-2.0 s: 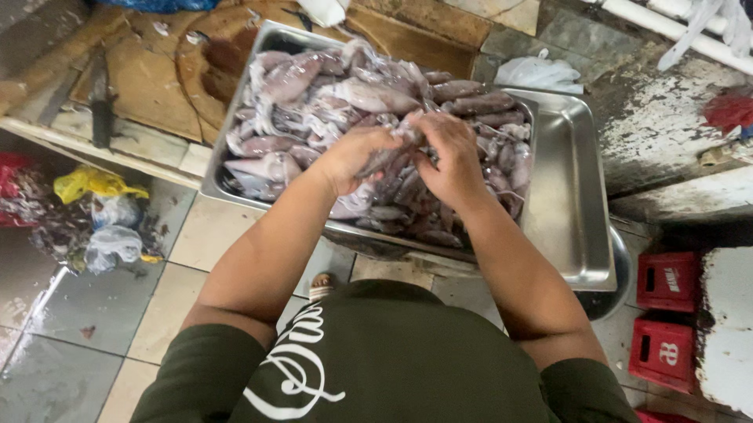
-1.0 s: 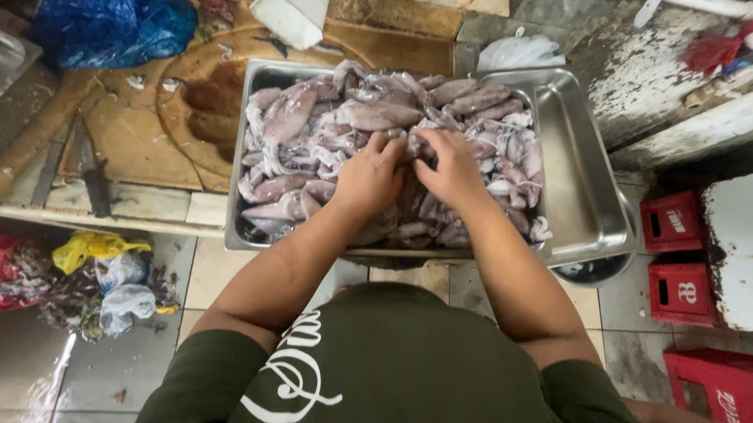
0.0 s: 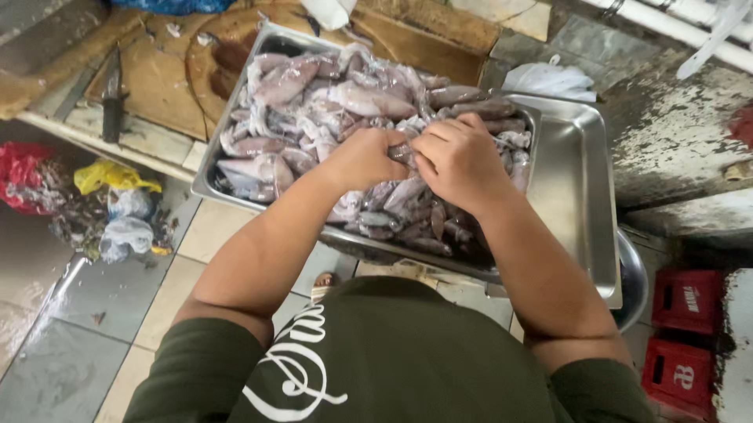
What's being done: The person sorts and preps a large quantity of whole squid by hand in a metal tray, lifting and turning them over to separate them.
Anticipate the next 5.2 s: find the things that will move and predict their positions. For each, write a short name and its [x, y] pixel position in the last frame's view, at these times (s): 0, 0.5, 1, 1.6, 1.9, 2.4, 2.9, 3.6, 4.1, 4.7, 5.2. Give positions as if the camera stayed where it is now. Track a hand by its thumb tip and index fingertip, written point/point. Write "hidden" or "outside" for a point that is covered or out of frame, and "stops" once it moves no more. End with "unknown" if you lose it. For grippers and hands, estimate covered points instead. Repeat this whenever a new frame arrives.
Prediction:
small purple-grey squid: [401, 153] [403, 154] [407, 154] [378, 151] [408, 144] [426, 149] [424, 149] [429, 146] [406, 156] [501, 164] [580, 230]
left hand: [407, 174]/[411, 150] [407, 165]/[403, 144] [404, 164]/[401, 145] [387, 147]/[390, 137] [407, 139]/[410, 150] [423, 144]/[420, 151] [425, 141]/[422, 148] [426, 144]/[424, 144] [410, 141]/[405, 152] [495, 142]/[501, 147] [478, 193]/[500, 192]
right hand: [417, 156]/[417, 150] [412, 156]/[413, 155] [463, 123]/[465, 128] [471, 53]/[469, 62] [429, 133]/[425, 127] [435, 147]/[436, 135] [429, 151]/[430, 137] [440, 141]/[437, 127] [485, 38]/[487, 15] [524, 163]/[523, 151] [582, 230]/[591, 226]

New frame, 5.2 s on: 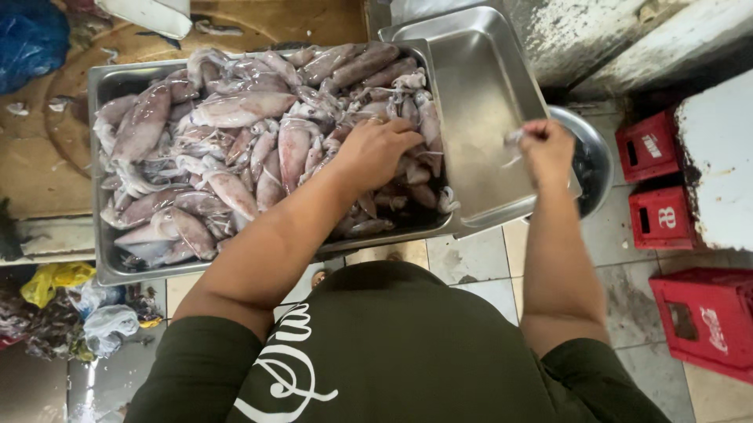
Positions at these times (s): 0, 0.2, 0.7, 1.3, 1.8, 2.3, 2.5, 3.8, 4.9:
small purple-grey squid: [516, 140] [481, 166] [467, 171] stops
small pointed purple squid: hidden hidden [308, 107] [308, 140] [311, 133] [289, 145] [280, 149] [307, 128] [257, 142]
left hand: [397, 152]/[418, 141] [401, 152]/[411, 147] [330, 119]/[316, 96] [333, 154]/[326, 135] [319, 138]/[320, 131] [312, 153]/[291, 142] [309, 153]/[289, 138] [311, 116]/[314, 122] [273, 132]/[264, 127]
right hand: [520, 138]/[526, 131] [502, 149]/[506, 140] [347, 125]/[342, 101] [330, 142]/[323, 138] [326, 144]/[323, 137] [348, 63]/[356, 70] [354, 16]/[355, 21] [322, 122]/[319, 111] [375, 3]/outside

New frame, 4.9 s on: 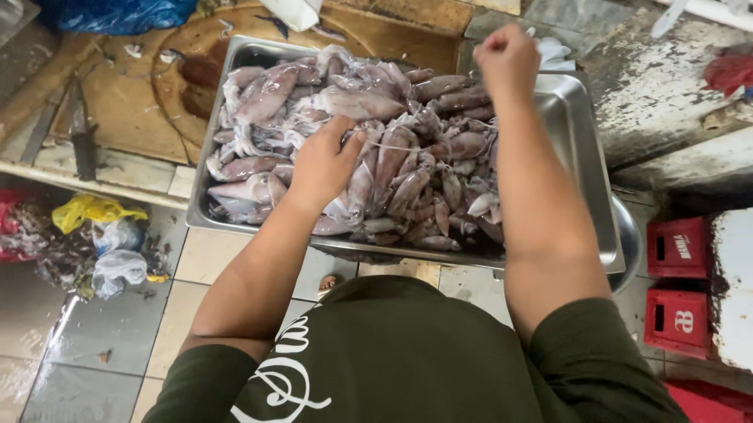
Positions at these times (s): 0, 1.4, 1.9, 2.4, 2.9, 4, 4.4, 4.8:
small pointed purple squid: [351, 141] [509, 155] [536, 208] stops
small mottled squid: hidden hidden hidden hidden [408, 153] [396, 147] [394, 136] [362, 153]
left hand: [360, 136]/[352, 129] [490, 177]/[494, 138] [389, 149]/[385, 127] [395, 147]/[395, 113] [392, 166]/[381, 119] [388, 153]/[383, 149] [382, 153]/[380, 150] [370, 168]/[352, 146]
right hand: [478, 52]/[487, 48] [524, 158]/[521, 129] [539, 211]/[550, 198] [509, 174]/[510, 160] [438, 179]/[422, 165] [403, 157]/[405, 151] [405, 142]/[411, 146] [461, 61]/[460, 68]

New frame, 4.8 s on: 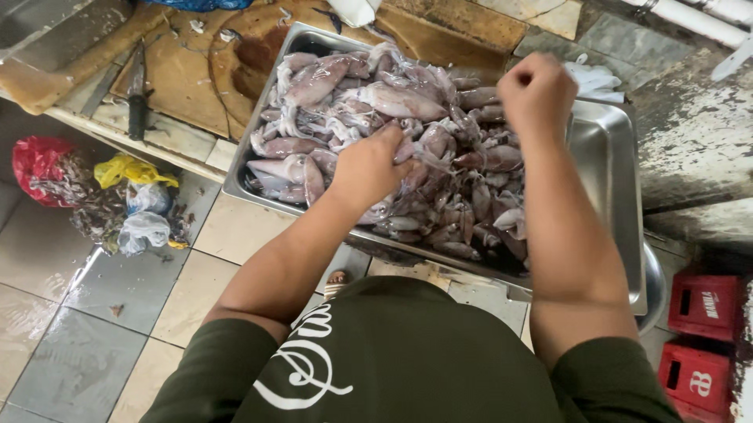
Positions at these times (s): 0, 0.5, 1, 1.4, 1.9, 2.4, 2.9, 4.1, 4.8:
small mottled squid: [405, 150] [418, 149] [425, 142] [429, 145] [430, 143] [403, 126] [453, 145] hidden [567, 220]
left hand: [410, 166]/[396, 142] [419, 139]/[420, 133] [424, 137]/[424, 130] [429, 142]/[426, 139] [431, 146]/[428, 137] [411, 128]/[410, 117] [451, 148]/[447, 137] [424, 148]/[428, 104] [460, 175]/[447, 140]
right hand: [516, 74]/[514, 80] [437, 140]/[431, 127] [436, 145]/[436, 132] [434, 144]/[436, 138] [435, 145]/[438, 139] [497, 150]/[507, 145] [454, 176]/[454, 128] [522, 185]/[524, 172] [465, 150]/[460, 142]

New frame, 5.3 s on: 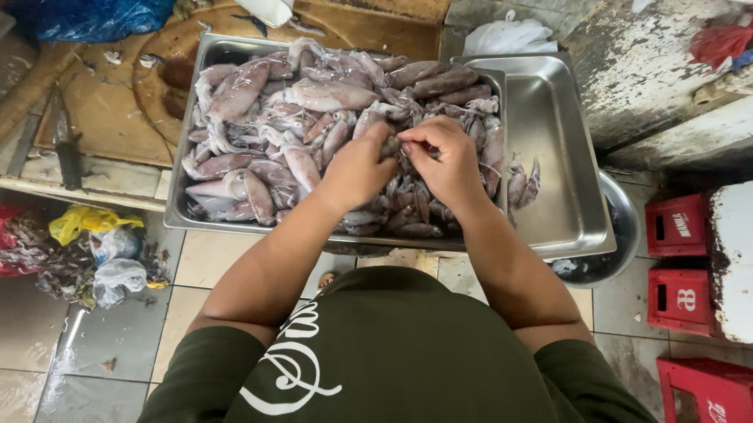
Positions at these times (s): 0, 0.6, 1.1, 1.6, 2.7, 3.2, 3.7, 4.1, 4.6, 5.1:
small slender grey squid: [392, 145] [386, 161] [385, 157] [377, 161] [389, 153] [391, 155] [371, 147] [368, 147] [474, 142] [525, 189]
left hand: [394, 158]/[387, 141] [377, 161]/[372, 150] [384, 161]/[375, 142] [375, 167]/[373, 149] [393, 147]/[393, 160] [394, 150]/[394, 162] [373, 137]/[367, 141] [381, 145]/[366, 137] [436, 168]/[429, 148] [454, 213]/[459, 178]
right hand: [408, 145]/[406, 136] [392, 170]/[392, 163] [397, 158]/[397, 148] [431, 122]/[434, 128] [403, 153]/[399, 143] [399, 152]/[399, 143] [439, 110]/[440, 98] [463, 60]/[459, 60] [488, 145]/[490, 125] [529, 170]/[539, 155]

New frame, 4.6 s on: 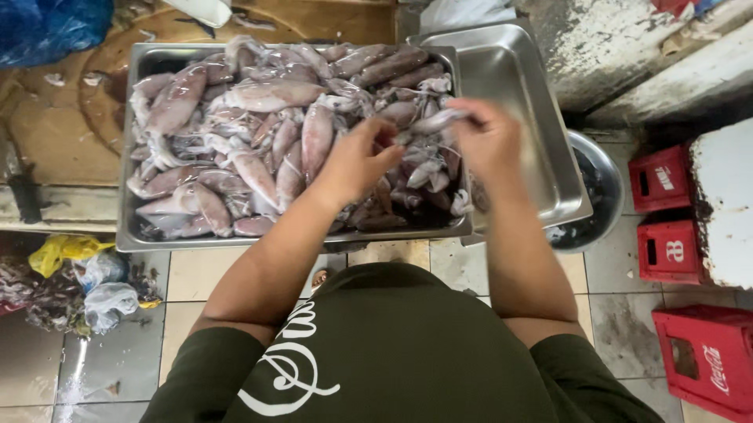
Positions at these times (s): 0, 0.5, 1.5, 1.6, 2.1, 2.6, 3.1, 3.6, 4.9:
small slender grey squid: [437, 121] [498, 163] [482, 159] stops
small pale grey squid: [422, 174] [427, 174] [387, 152] [380, 149] [352, 158] [358, 153] [339, 150] [334, 127] [339, 132]
left hand: [401, 152]/[393, 133] [427, 195]/[426, 159] [384, 161]/[366, 156] [361, 160]/[360, 151] [338, 158]/[338, 156] [347, 157]/[349, 156] [348, 162]/[329, 144] [335, 132]/[330, 117] [342, 128]/[344, 137]
right hand: [452, 123]/[451, 102] [501, 143]/[508, 127] [383, 160]/[381, 143] [379, 156]/[377, 140] [357, 158]/[357, 152] [364, 161]/[372, 160] [440, 43]/[443, 45] [358, 141]/[357, 124] [345, 128]/[342, 118]

